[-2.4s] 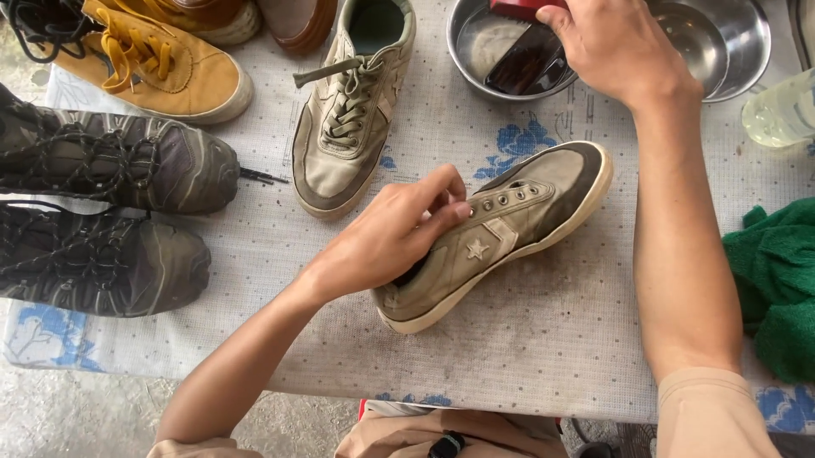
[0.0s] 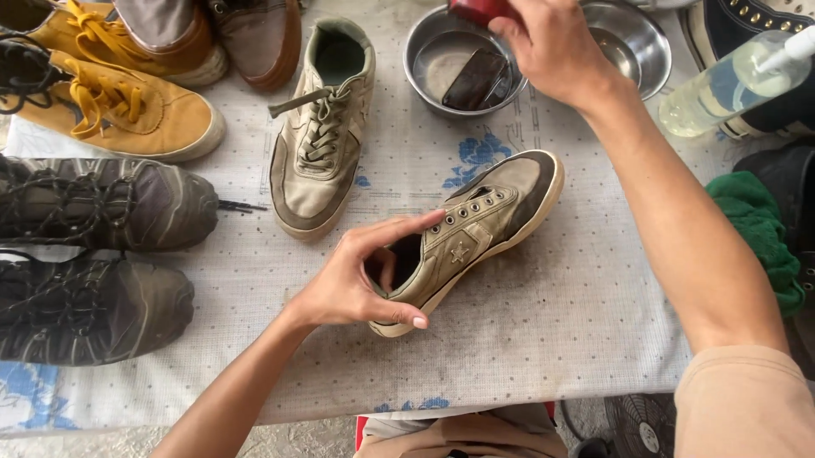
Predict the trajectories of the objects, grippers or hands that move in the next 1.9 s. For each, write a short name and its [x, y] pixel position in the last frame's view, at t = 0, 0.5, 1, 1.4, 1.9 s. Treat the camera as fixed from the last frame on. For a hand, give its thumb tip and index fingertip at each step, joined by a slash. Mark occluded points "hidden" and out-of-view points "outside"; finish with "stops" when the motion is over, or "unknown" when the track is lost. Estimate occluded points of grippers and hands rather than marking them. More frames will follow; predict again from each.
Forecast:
olive sneaker without laces: [469, 242] [482, 242] [487, 254] stops
red scrub brush: [481, 10] [534, 26] [578, 40] [609, 49] [612, 45]
left hand: [428, 325]/[442, 216] [458, 341]/[472, 251] [474, 352]/[488, 278] stops

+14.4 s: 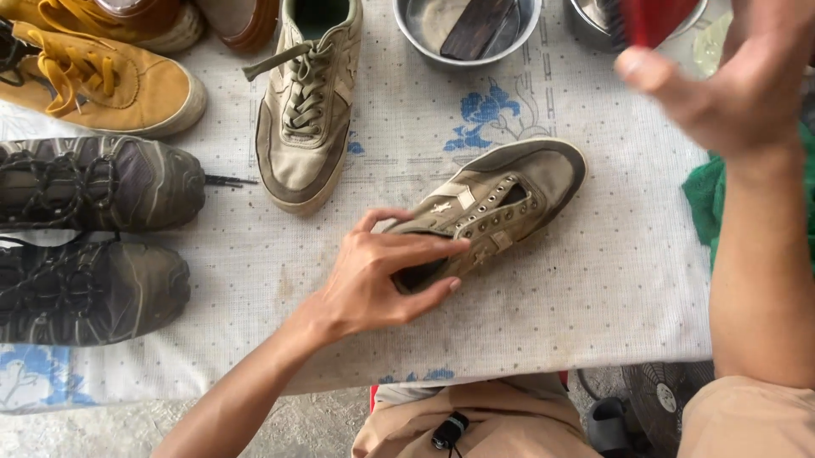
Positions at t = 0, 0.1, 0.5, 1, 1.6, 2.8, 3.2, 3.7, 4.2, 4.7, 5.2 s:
olive sneaker without laces: [484, 214] [485, 219] [495, 225] [471, 207] [439, 197] [456, 183] [449, 184] [452, 182] [453, 186] [456, 186] [462, 189]
red scrub brush: hidden [636, 56] [623, 138] [600, 212] [489, 200] [457, 234] [475, 196] [498, 162] [494, 172] [504, 164] [514, 167]
left hand: [455, 282]/[462, 248] [467, 292]/[471, 244] [518, 258]/[469, 244] [479, 190]/[464, 205] [443, 160]/[446, 177] [444, 156]/[452, 185] [442, 157]/[458, 185] [445, 161]/[455, 194] [448, 166]/[462, 192] [451, 167]/[461, 196] [451, 164]/[463, 189]

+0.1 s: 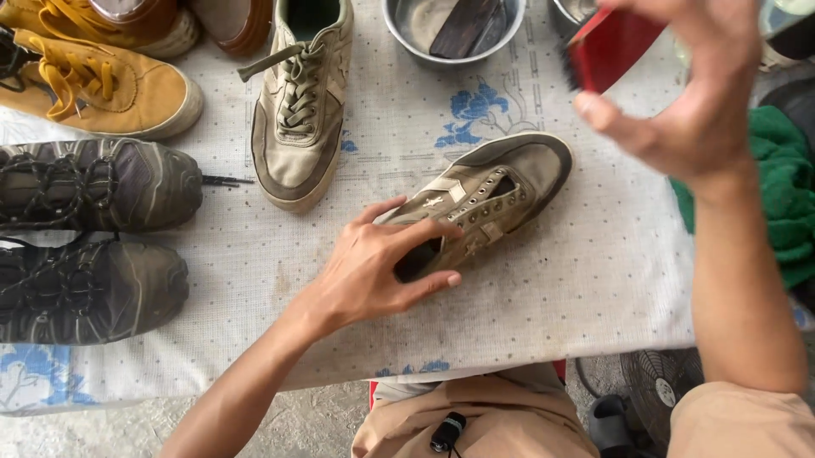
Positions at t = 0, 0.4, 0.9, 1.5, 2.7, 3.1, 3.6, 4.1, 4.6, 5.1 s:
olive sneaker without laces: [476, 207] [487, 214] [463, 198] [432, 189] [448, 175] [442, 176] [445, 174] [445, 178] [448, 178] [455, 181]
red scrub brush: [614, 46] [606, 126] [585, 196] [479, 188] [449, 222] [465, 185] [486, 151] [483, 161] [493, 154] [503, 157]
left hand: [460, 279]/[463, 233] [510, 246]/[463, 234] [470, 180]/[457, 197] [434, 152]/[439, 170] [436, 148]/[445, 177] [434, 150]/[450, 177] [437, 154]/[447, 186] [440, 158]/[454, 184] [443, 159]/[453, 189] [443, 156]/[456, 182]
right hand: [581, 89]/outside [594, 155]/[603, 92] [559, 246]/[583, 171] [445, 239]/[467, 170] [434, 266]/[438, 196] [443, 235]/[450, 170] [450, 220]/[458, 151] [443, 226]/[454, 162] [460, 220]/[470, 154] [465, 216]/[474, 156]

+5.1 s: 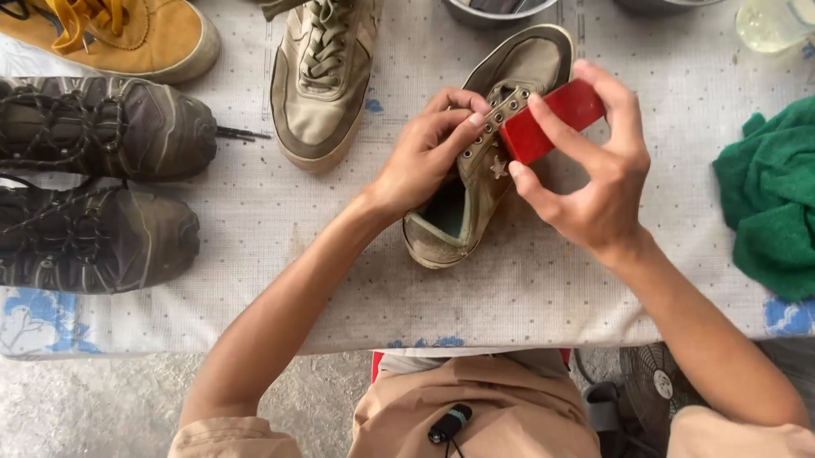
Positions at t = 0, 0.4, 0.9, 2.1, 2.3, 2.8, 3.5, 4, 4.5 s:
olive sneaker without laces: [489, 148] [489, 145] [491, 143] [491, 141] [481, 136] [466, 137] [473, 147] [474, 151] [473, 145]
red scrub brush: [551, 121] [538, 136] [549, 130] [572, 110] [554, 119] [543, 101] [549, 93] [542, 93] [572, 49]
left hand: [480, 118]/[490, 148] [483, 115]/[503, 115] [482, 117]/[500, 111] [474, 114]/[500, 111] [461, 107]/[493, 104] [441, 87]/[486, 75] [432, 97]/[456, 87] [446, 116]/[438, 94] [454, 154]/[470, 47]
right hand: [500, 185]/[519, 118] [513, 170]/[531, 104] [523, 163]/[543, 100] [533, 154]/[555, 105] [519, 158]/[538, 96] [507, 148]/[524, 74] [522, 164]/[523, 73] [511, 173]/[510, 83] [510, 151]/[524, 57]

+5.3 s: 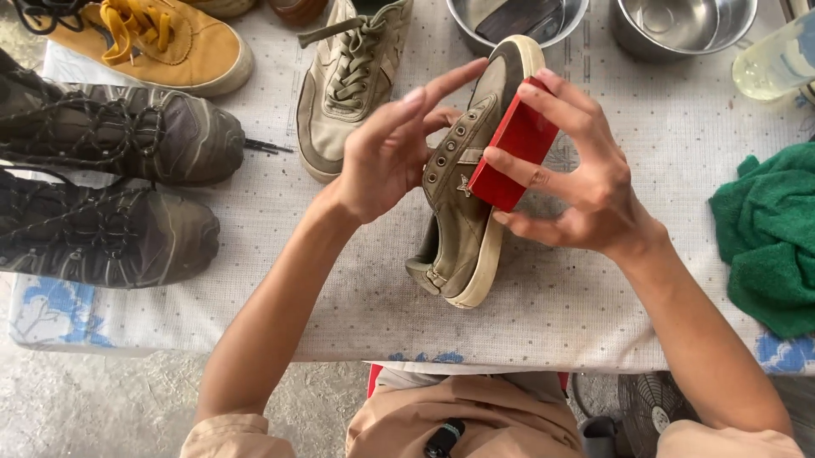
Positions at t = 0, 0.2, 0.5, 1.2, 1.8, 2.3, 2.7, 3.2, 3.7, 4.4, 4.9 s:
olive sneaker without laces: [474, 176] [470, 177] [492, 204] [519, 218] [509, 209] [507, 200] [505, 201] [512, 205] [513, 208] [501, 219] [501, 215]
red scrub brush: [516, 145] [508, 149] [538, 176] [562, 198] [538, 211] [519, 232] [559, 163] [584, 123] [587, 126] [536, 183] [551, 178]
left hand: [418, 97]/[487, 69] [395, 104]/[493, 85] [420, 199]/[522, 130] [430, 216]/[536, 142] [414, 218]/[525, 137] [402, 206]/[520, 128] [395, 183]/[522, 136] [400, 178]/[521, 143] [396, 169]/[520, 144] [390, 154]/[521, 136] [386, 149]/[521, 134]
right hand: [497, 215]/[491, 155] [494, 220]/[488, 159] [526, 250]/[521, 185] [549, 253]/[546, 186] [518, 279]/[508, 220] [509, 287]/[496, 229] [518, 254]/[519, 188] [521, 192]/[545, 127] [519, 191]/[539, 129] [486, 255]/[492, 191] [496, 251]/[506, 185]

